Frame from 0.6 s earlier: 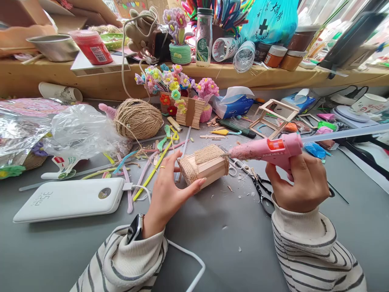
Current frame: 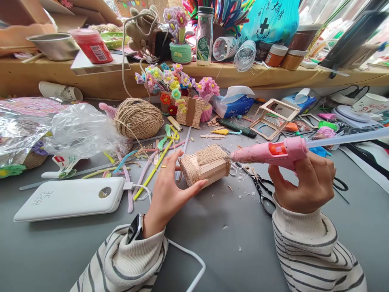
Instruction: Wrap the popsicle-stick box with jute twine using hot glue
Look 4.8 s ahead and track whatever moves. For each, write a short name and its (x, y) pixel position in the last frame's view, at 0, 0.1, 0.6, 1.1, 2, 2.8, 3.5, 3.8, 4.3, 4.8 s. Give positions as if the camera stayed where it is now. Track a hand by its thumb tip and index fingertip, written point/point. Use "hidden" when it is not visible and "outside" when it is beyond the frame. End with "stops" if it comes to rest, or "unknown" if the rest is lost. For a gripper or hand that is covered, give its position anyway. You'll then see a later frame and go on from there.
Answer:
pink hot glue gun: (277, 153) (276, 153) (278, 145) (270, 143) (274, 153) stops
jute twine strand: hidden hidden hidden hidden hidden (189, 175) (212, 185) (212, 180) (212, 174) (213, 175)
left hand: (203, 179)/(185, 152) (202, 179)/(185, 152) (201, 178)/(185, 152) (199, 185)/(188, 151) (198, 184)/(188, 151) (181, 181)/(185, 172) (193, 189)/(202, 186) (195, 185)/(198, 181) (191, 180)/(195, 178) (192, 181)/(197, 179)
right hand: (275, 162)/(282, 142) (275, 163)/(284, 142) (265, 155)/(278, 145) (264, 152)/(274, 151) (236, 165)/(232, 161) (247, 168)/(249, 157) (228, 186)/(224, 184) (230, 179)/(227, 179) (229, 175)/(230, 172) (229, 169)/(228, 166)

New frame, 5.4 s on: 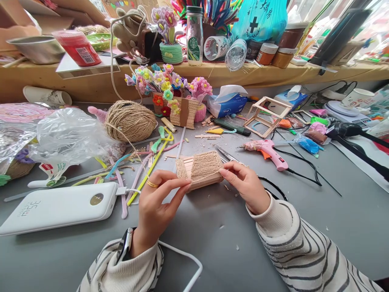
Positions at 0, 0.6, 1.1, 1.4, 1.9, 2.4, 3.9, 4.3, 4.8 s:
left hand: (185, 184)/(189, 182) (184, 184)/(188, 181) (184, 181)/(186, 178) (187, 179)/(178, 165) (189, 175)/(176, 156) (190, 175)/(177, 157) (197, 177)/(175, 156) (197, 177)/(176, 155) (202, 178)/(176, 154)
right hand: (220, 171)/(220, 174) (220, 171)/(219, 173) (220, 171)/(218, 174) (220, 171)/(218, 174) (221, 171)/(218, 173) (215, 175)/(212, 176) (211, 175)/(206, 169) stops

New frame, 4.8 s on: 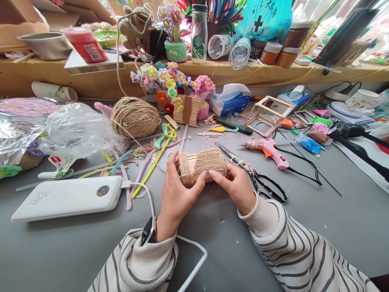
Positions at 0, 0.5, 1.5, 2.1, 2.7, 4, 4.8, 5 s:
left hand: (204, 173)/(178, 150) (204, 173)/(178, 151) (200, 170)/(179, 153) (204, 172)/(179, 153) (203, 172)/(179, 153) (194, 169)/(179, 153) (174, 166)/(169, 154) (165, 166)/(171, 161)
right hand: (210, 172)/(207, 165) (209, 173)/(207, 165) (209, 169)/(206, 164) (210, 168)/(206, 166) (215, 167)/(206, 166) (217, 165)/(206, 165) (230, 156)/(220, 165) (230, 155)/(222, 162)

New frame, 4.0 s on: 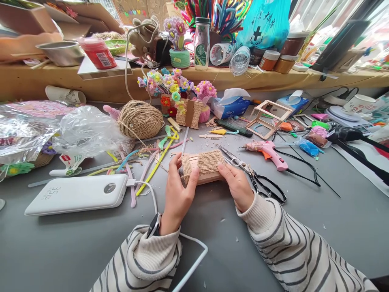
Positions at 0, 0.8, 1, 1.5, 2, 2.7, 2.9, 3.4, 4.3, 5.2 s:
small silver scissors: hidden (234, 175) (234, 175) (234, 175) (232, 168) (242, 163) (252, 159) (225, 195) (199, 207) (204, 205)
jute twine strand: (208, 169) hidden hidden hidden hidden (179, 170) (185, 171) (191, 174) (189, 174) (189, 170)
left hand: (196, 168)/(182, 154) (177, 164)/(173, 154) (169, 164)/(174, 161) (173, 164)/(174, 166) (166, 165)/(174, 171) (182, 169)/(181, 169) (186, 174)/(185, 172) (188, 176)/(189, 173) (186, 175)/(187, 176) (186, 170)/(187, 168)
right hand: (218, 165)/(208, 165) (231, 156)/(221, 165) (231, 155)/(223, 163) (227, 157)/(227, 161) (228, 161)/(231, 165) (231, 162)/(233, 164) (236, 159)/(236, 159) (215, 192)/(211, 200) (210, 204)/(205, 222) (210, 201)/(204, 220)

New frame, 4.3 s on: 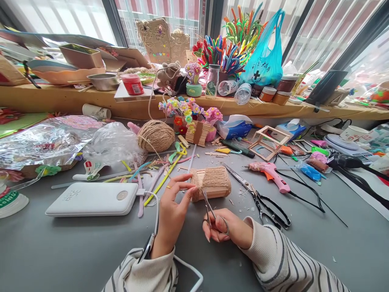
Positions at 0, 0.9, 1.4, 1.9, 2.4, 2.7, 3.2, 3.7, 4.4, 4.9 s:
small silver scissors: (210, 213) (213, 211) (210, 209) (207, 209) stops
right hand: (217, 218)/(209, 239) (217, 215)/(208, 237) (215, 213)/(207, 237) (209, 211)/(201, 232) (205, 212)/(203, 231) (204, 212)/(204, 230) (206, 208)/(202, 227) stops

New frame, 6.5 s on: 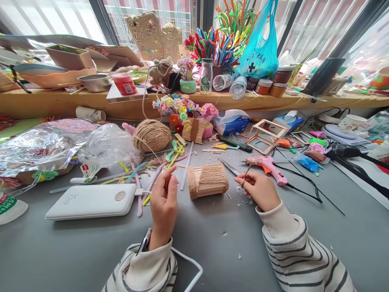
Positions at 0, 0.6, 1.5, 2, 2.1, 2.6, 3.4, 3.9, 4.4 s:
jute twine strand: (168, 174) hidden hidden (170, 171) (179, 180) (216, 204) (216, 205) (216, 190) (203, 183)
left hand: (176, 177)/(175, 167) (201, 176)/(184, 162) (202, 178)/(185, 164) (176, 180)/(175, 166) (181, 186)/(180, 171) (213, 206)/(217, 204) (214, 204)/(214, 207) (198, 194)/(197, 201) (177, 179)/(170, 195)
right hand: (232, 178)/(237, 182) (232, 176)/(229, 180) (221, 178)/(226, 190) (227, 174)/(223, 184) (230, 172)/(225, 177) (217, 208)/(216, 199) (217, 207)/(214, 205) (238, 183)/(238, 186) (232, 180)/(231, 182)

